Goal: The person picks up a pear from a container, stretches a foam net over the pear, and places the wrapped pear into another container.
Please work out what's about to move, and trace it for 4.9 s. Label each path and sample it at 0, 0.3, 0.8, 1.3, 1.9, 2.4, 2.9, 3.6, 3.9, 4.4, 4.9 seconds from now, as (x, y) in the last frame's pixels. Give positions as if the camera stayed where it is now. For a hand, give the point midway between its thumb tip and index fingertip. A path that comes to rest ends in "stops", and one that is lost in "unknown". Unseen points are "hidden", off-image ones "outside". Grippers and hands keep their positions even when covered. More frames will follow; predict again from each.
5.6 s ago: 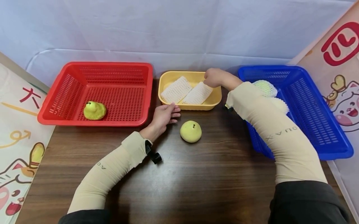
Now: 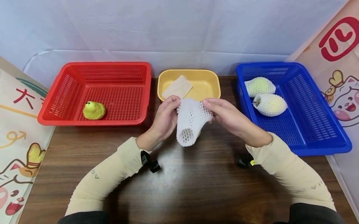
white foam net: (192, 120) (192, 119) (193, 119) (191, 123) (190, 123) (191, 122) (192, 122) (191, 127) (191, 128) (190, 129) (191, 126)
left hand: (183, 102) (185, 104) (184, 110) (184, 116) (184, 118) (186, 115) (191, 126) (191, 130) (192, 126) (192, 129) (192, 126)
right hand: (205, 107) (207, 107) (204, 113) (203, 119) (203, 118) (202, 123) (200, 125) (200, 130) (200, 127) stops

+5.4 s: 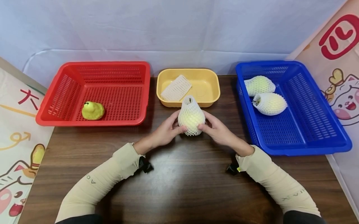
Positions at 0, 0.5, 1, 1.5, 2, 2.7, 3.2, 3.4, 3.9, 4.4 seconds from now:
left hand: (190, 119) (192, 120) (191, 119) (188, 115) (187, 114) (188, 116) (185, 114) (186, 114) (190, 115) (188, 114)
right hand: (200, 118) (201, 117) (201, 114) (206, 112) (209, 109) (205, 111) (207, 108) (207, 109) (201, 111) (206, 109)

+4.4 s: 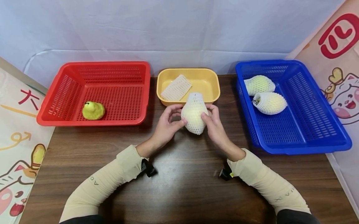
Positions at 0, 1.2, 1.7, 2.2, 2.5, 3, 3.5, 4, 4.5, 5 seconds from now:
yellow pear: (195, 114) (194, 119) (195, 122) (201, 124) (215, 123) (265, 99) (286, 97) (282, 108) (276, 126) (273, 128)
white foam net: (195, 113) (194, 118) (195, 122) (201, 122) (215, 121) (265, 97) (284, 96) (279, 108) (274, 126) (272, 128)
left hand: (189, 113) (192, 118) (193, 121) (197, 120) (197, 110) (223, 114) (251, 126) (262, 133) stops
right hand: (206, 109) (201, 118) (201, 121) (206, 122) (221, 122) (271, 101) (289, 97) (286, 110) (280, 126) (274, 129)

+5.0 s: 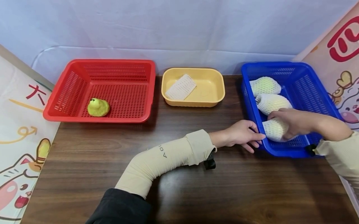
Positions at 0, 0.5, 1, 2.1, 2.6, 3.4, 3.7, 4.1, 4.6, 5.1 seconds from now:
yellow pear: (279, 130) (280, 131) (283, 132) (286, 133) stops
white foam net: (277, 130) (278, 131) (281, 132) (284, 133) stops
left hand: (266, 136) (266, 137) (266, 136) (257, 132) (237, 135) (191, 121) (167, 111) (127, 98) (94, 90) (95, 96)
right hand: (279, 131) (279, 129) (279, 129) (280, 117) (281, 101) (242, 99) (222, 97) (192, 104) (164, 119) (150, 118)

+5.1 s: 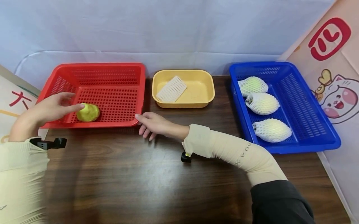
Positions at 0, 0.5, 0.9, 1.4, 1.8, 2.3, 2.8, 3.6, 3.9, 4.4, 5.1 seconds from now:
yellow-green pear: (88, 113) (88, 113) (88, 113) (88, 113) (89, 111) (90, 110) (86, 108) (82, 104) (82, 101) (83, 94) (107, 102)
left hand: (83, 100) (89, 104) (91, 105) (91, 107) (93, 109) (98, 108) (98, 107) (93, 105) (93, 101) (91, 95) (115, 101)
right hand: (142, 121) (139, 123) (139, 124) (139, 124) (139, 124) (139, 123) (139, 123) (139, 123) (139, 123) (145, 113) (140, 112)

